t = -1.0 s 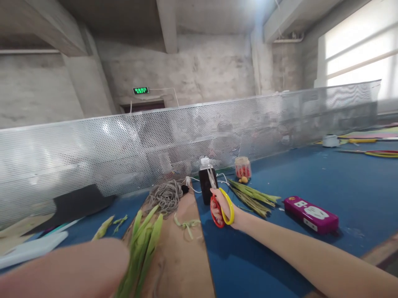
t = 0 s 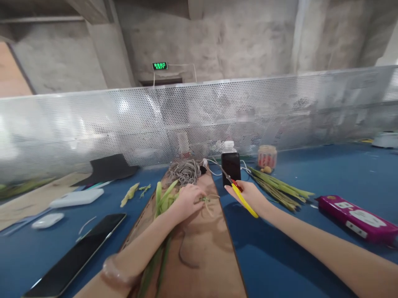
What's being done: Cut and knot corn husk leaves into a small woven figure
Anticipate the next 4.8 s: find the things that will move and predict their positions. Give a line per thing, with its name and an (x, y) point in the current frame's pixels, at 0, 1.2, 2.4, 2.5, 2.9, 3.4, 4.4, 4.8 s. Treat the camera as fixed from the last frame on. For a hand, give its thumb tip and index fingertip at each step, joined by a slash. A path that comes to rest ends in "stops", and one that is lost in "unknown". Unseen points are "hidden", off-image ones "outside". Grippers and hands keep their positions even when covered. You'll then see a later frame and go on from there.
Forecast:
scissors with red and yellow handles: (236, 190) (234, 194) (234, 198) (233, 200) (231, 206) stops
small knotted corn husk figure: (206, 199) (212, 199) (189, 176) (184, 170) (184, 170) (195, 180) stops
left hand: (205, 200)/(206, 198) (211, 199)/(213, 195) (190, 179)/(188, 178) (184, 174)/(182, 171) (186, 177)/(182, 173) (197, 187)/(194, 183) (196, 186)/(191, 184) (194, 185)/(189, 182)
right hand: (224, 191)/(236, 194) (218, 200)/(223, 212) (222, 198)/(228, 201) (221, 202)/(227, 206) (219, 209)/(228, 214) (220, 210)/(227, 215) (219, 213)/(226, 217) (219, 213)/(228, 217)

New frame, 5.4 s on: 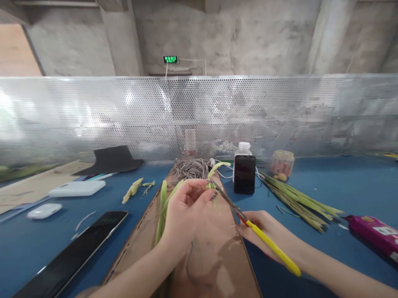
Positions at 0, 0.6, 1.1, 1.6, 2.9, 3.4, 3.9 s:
small knotted corn husk figure: (212, 183) (209, 179) (212, 185) (214, 191) stops
left hand: (212, 191)/(205, 185) (207, 187)/(204, 182) (210, 190)/(209, 184) (214, 195)/(215, 187) (214, 195)/(210, 192) (215, 195)/(211, 193) (216, 198)/(212, 194)

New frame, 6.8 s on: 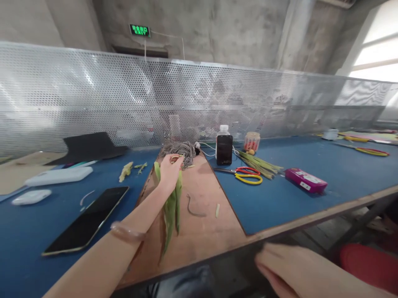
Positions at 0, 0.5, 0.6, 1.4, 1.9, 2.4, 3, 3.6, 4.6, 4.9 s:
scissors with red and yellow handles: (243, 174) (243, 174) (243, 174) (240, 174) (239, 173) (224, 155) (225, 168) stops
small knotted corn husk figure: (180, 159) (185, 162) (187, 162) (200, 163) (196, 164) (197, 159) (199, 151) (200, 153) stops
left hand: (183, 157)/(180, 157) (190, 160)/(187, 160) (191, 161)/(187, 159) (202, 164)/(200, 162) (198, 161)/(195, 159) (197, 160)/(193, 158) (199, 154)/(195, 151) (201, 156)/(197, 153) stops

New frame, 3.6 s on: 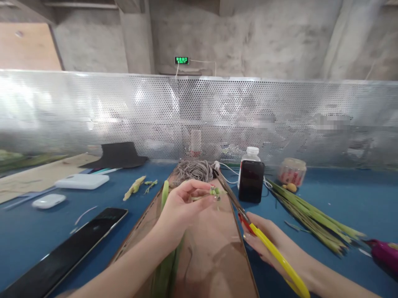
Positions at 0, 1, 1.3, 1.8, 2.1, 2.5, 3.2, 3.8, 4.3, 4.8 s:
small knotted corn husk figure: (215, 193) (216, 196) (216, 196) (216, 193) (215, 193) (215, 193) (215, 193) (214, 192) (222, 202) (220, 197)
left hand: (215, 198)/(210, 191) (218, 202)/(212, 194) (216, 200)/(213, 192) (215, 198)/(211, 191) (214, 198)/(210, 190) (214, 196)/(209, 189) (214, 195)/(210, 190) (214, 195)/(208, 190) (221, 206)/(218, 200) (219, 201)/(214, 195)
right hand: (241, 233)/(253, 241) (240, 234)/(248, 243) (240, 232)/(253, 241) (238, 232)/(247, 244) (240, 235)/(249, 247) (239, 234)/(249, 248) (239, 235)/(246, 251) (237, 230)/(252, 248) (237, 230)/(247, 241) (239, 237)/(246, 248)

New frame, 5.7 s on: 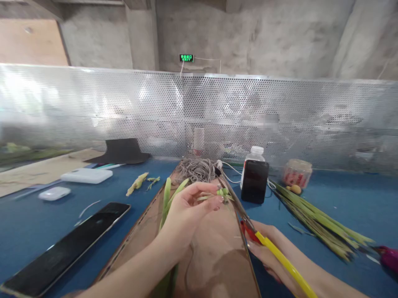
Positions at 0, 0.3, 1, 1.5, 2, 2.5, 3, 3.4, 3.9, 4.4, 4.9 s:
scissors with red and yellow handles: (257, 235) (258, 236) (258, 237) (265, 227) (265, 235) (264, 240) (266, 237) (261, 226) (259, 232) (260, 235) (260, 238)
small knotted corn husk figure: (223, 194) (223, 194) (223, 195) (240, 225) (240, 237) (241, 250) (240, 240) (222, 204) (208, 182) (215, 187) (222, 197)
left hand: (220, 197)/(216, 191) (222, 198)/(217, 191) (222, 198)/(217, 191) (238, 229)/(237, 212) (223, 202)/(236, 211) (245, 245)/(248, 237) (243, 243)/(246, 227) (222, 208)/(222, 198) (205, 181)/(201, 175) (213, 188)/(206, 180) (222, 200)/(216, 190)
right hand: (242, 239)/(253, 250) (241, 242)/(255, 251) (242, 239)/(255, 254) (246, 226)/(246, 230) (246, 240)/(247, 237) (247, 245)/(243, 242) (246, 239)/(244, 234) (245, 225)/(250, 228) (248, 233)/(257, 235) (248, 235)/(257, 241) (247, 236)/(257, 245)

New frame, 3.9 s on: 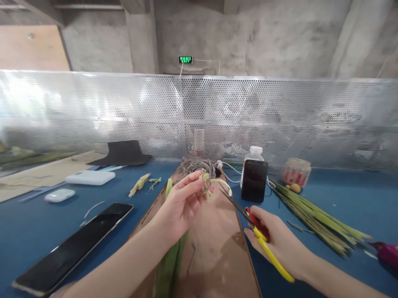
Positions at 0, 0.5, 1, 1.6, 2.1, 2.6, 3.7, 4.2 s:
scissors with red and yellow handles: (257, 229) (259, 232) (259, 235) (259, 236) stops
small knotted corn husk figure: (208, 181) (214, 186) (222, 195) (222, 195) (221, 194) (220, 193) stops
left hand: (205, 180)/(201, 174) (212, 186)/(205, 180) (221, 198)/(216, 188) (222, 199)/(216, 189) (221, 198)/(215, 191) (220, 196)/(213, 188) (219, 195)/(211, 187) (218, 195)/(210, 188)
right hand: (247, 231)/(256, 231) (247, 232)/(256, 238) (246, 233)/(256, 241) (246, 235)/(257, 242) (246, 236)/(257, 244) (246, 236)/(258, 243) (245, 238)/(255, 246) (247, 242)/(256, 248)

